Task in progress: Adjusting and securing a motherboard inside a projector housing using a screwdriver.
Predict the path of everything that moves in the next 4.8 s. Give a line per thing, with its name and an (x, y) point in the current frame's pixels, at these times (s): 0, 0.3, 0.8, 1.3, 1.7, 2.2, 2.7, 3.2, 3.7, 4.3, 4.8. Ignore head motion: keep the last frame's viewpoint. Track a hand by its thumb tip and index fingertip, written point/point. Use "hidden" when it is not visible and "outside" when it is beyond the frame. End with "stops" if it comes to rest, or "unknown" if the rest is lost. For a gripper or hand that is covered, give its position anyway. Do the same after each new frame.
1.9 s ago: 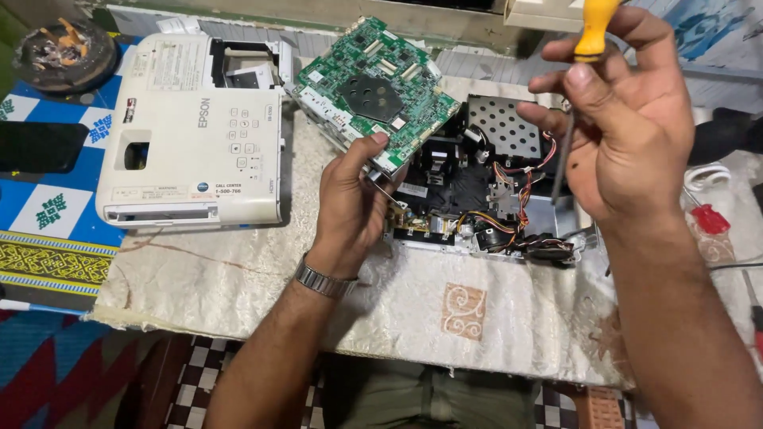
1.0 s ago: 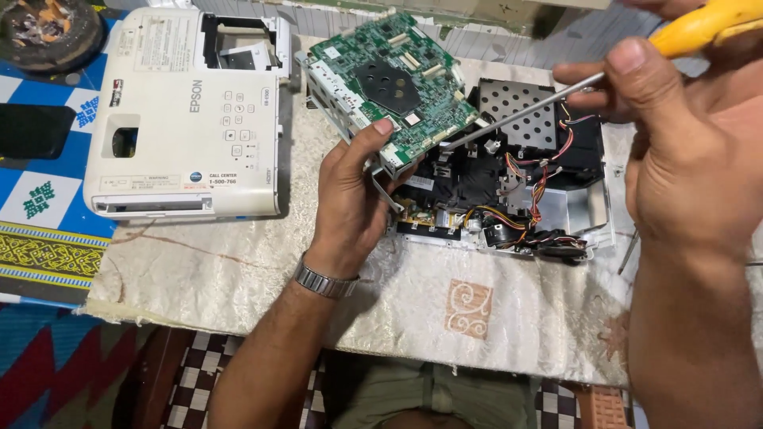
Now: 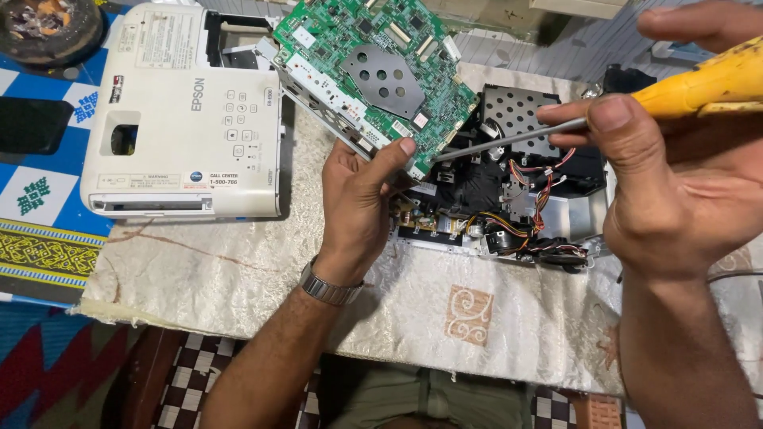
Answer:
green motherboard with metal bracket: (372, 83) (364, 84) (372, 87) (363, 84) (358, 81) (347, 79) (344, 80) (337, 77) (334, 77) (339, 79) (343, 81)
yellow-handled screwdriver: (608, 117) (595, 128) (597, 153) (594, 140) (591, 120) (583, 117) (581, 114) (578, 106) (576, 101) (613, 89) (610, 90)
left hand: (410, 143)/(361, 158) (407, 147)/(363, 147) (415, 151)/(374, 159) (408, 147)/(374, 152) (404, 142)/(371, 148) (394, 136)/(355, 152) (392, 136)/(355, 152) (390, 135)/(354, 153) (385, 132)/(343, 157) (391, 135)/(356, 147) (393, 139)/(350, 163)
right hand: (606, 88)/(649, 43) (647, 117)/(658, 72) (718, 152)/(691, 45) (749, 153)/(694, 80) (684, 103)/(699, 52) (680, 81)/(667, 60) (658, 65)/(662, 56) (655, 78)/(660, 44) (628, 103)/(662, 58) (697, 78)/(709, 25) (695, 77)/(708, 24)

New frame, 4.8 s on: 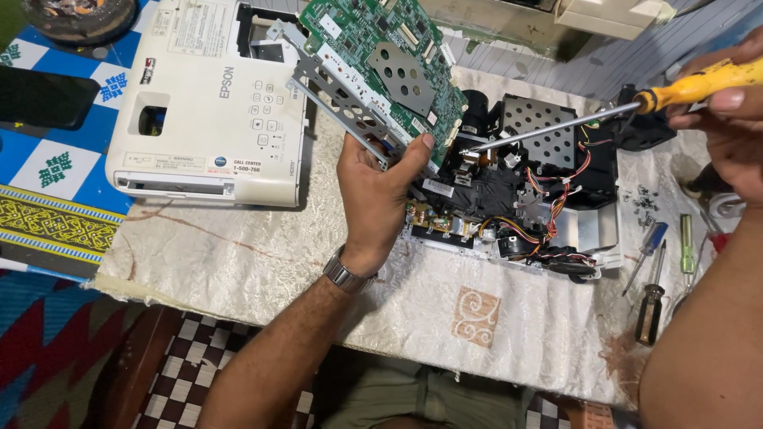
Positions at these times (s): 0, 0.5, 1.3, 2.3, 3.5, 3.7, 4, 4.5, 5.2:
yellow-handled screwdriver: (629, 107) (630, 106) (620, 109) (606, 135) (604, 148) (615, 135) (608, 139) (604, 144) (600, 137)
right hand: (713, 101)/(728, 51) (712, 99)/(728, 55) (693, 103)/(715, 59) (661, 150)/(688, 118) (673, 125)/(680, 136) (708, 119)/(712, 78) (673, 136)/(698, 91) (673, 113)/(681, 138) (672, 126)/(693, 102)

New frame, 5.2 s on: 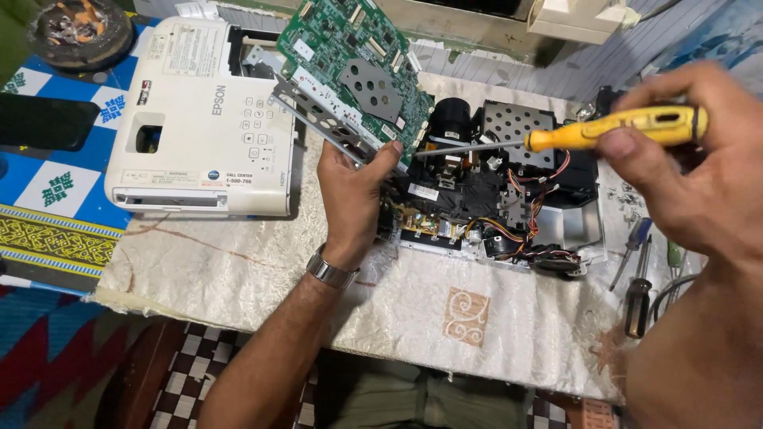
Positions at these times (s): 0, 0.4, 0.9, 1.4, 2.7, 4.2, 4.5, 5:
green motherboard with metal bracket: (353, 86) (353, 84) (349, 86) (346, 84) (342, 84) (346, 80) (331, 73) (321, 69)
yellow-handled screwdriver: (560, 137) (558, 134) (549, 144) (555, 135) (544, 141) (548, 155) (539, 145) (522, 160)
left hand: (394, 144)/(354, 160) (394, 141)/(358, 153) (389, 142)/(356, 153) (391, 140)/(358, 143) (388, 137)/(344, 129) (388, 141)/(358, 147) (381, 137)/(352, 161) (370, 140)/(342, 186)
right hand: (621, 123)/(642, 101) (606, 128)/(630, 90) (593, 113)/(612, 138) (607, 121)/(630, 94) (581, 133)/(613, 94) (586, 137)/(603, 138) (569, 160)/(598, 111) (545, 160)/(573, 154)

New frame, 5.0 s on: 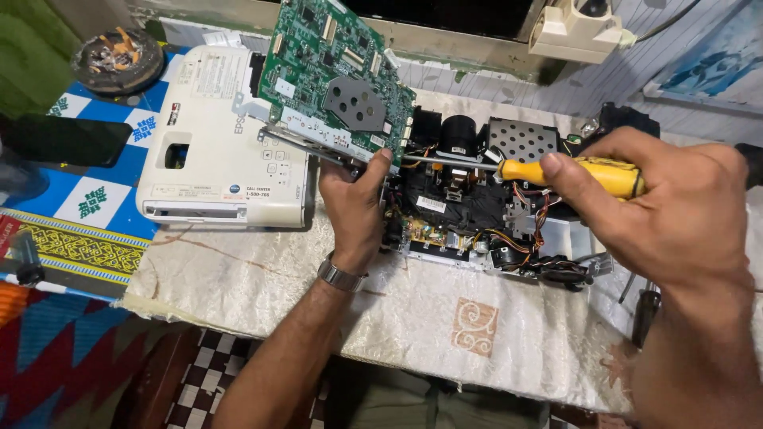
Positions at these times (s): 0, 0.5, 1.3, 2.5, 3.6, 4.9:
green motherboard with metal bracket: (337, 91) (333, 93) (369, 97) (426, 129) (423, 149) (402, 157)
yellow-handled screwdriver: (525, 172) (533, 157) (740, 109) (704, 256) (626, 264) (626, 264)
left hand: (382, 155)/(355, 197) (382, 153)/(351, 198) (407, 159)/(377, 137) (453, 194)/(417, 220) (455, 194)/(422, 220) (459, 193)/(451, 227)
right hand: (546, 171)/(573, 166) (548, 178)/(588, 126) (718, 128)/(731, 100) (621, 292)/(623, 271) (636, 227)/(645, 224) (468, 185)/(474, 172)

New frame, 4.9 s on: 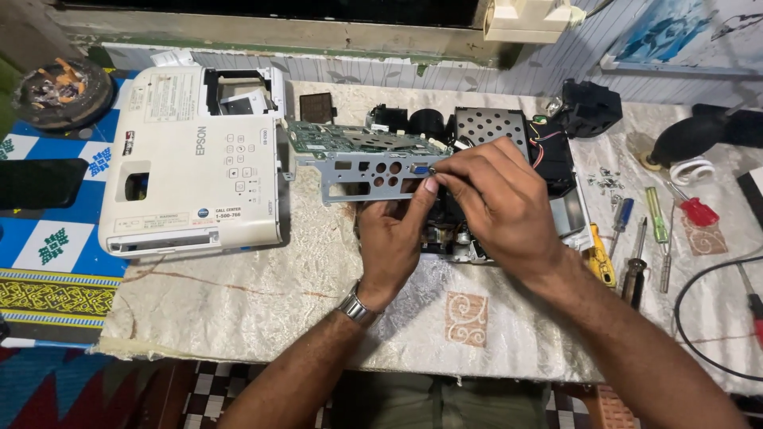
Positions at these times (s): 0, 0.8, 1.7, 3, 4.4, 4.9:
left hand: (430, 187)/(426, 223) (432, 190)/(438, 217) (436, 210)/(438, 203) (439, 207)/(439, 204) (440, 192)/(432, 210) (440, 192)/(427, 218)
right hand: (437, 179)/(441, 165) (435, 175)/(436, 164) (434, 178)/(447, 172) (442, 179)/(448, 173) (448, 205)/(432, 168) (472, 188)/(463, 160)

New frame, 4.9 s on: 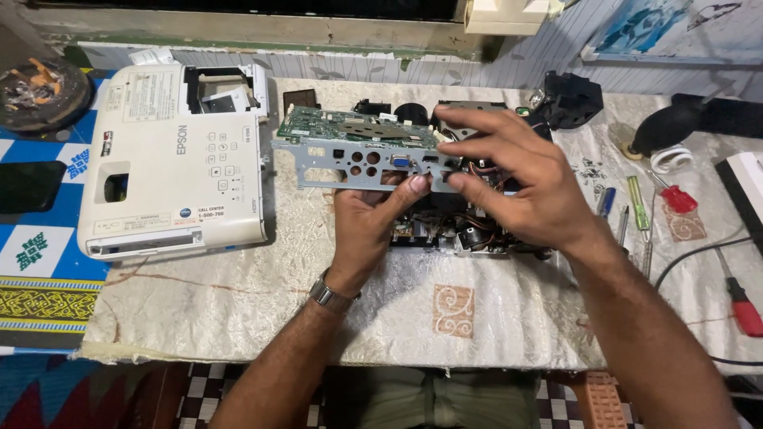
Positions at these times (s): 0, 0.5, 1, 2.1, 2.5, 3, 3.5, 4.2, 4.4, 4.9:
green motherboard with metal bracket: (358, 145) (355, 145) (354, 146) (357, 142) (361, 143) (364, 143) (366, 143) (371, 146) (373, 148) (379, 151)
left hand: (421, 184)/(410, 210) (422, 185)/(415, 197) (423, 188)/(413, 211) (419, 189)/(408, 221) (423, 191)/(403, 228) (426, 194)/(406, 227) (426, 194)/(410, 226) (424, 182)/(419, 189) (425, 187)/(417, 182) (435, 192)/(432, 195)
right hand: (452, 179)/(442, 151) (418, 172)/(419, 156) (416, 171)/(420, 159) (417, 165)/(429, 156) (423, 165)/(434, 154) (426, 168)/(434, 159) (427, 166)/(432, 158) (598, 146)/(603, 145) (611, 178)/(609, 177) (601, 188)/(607, 188)

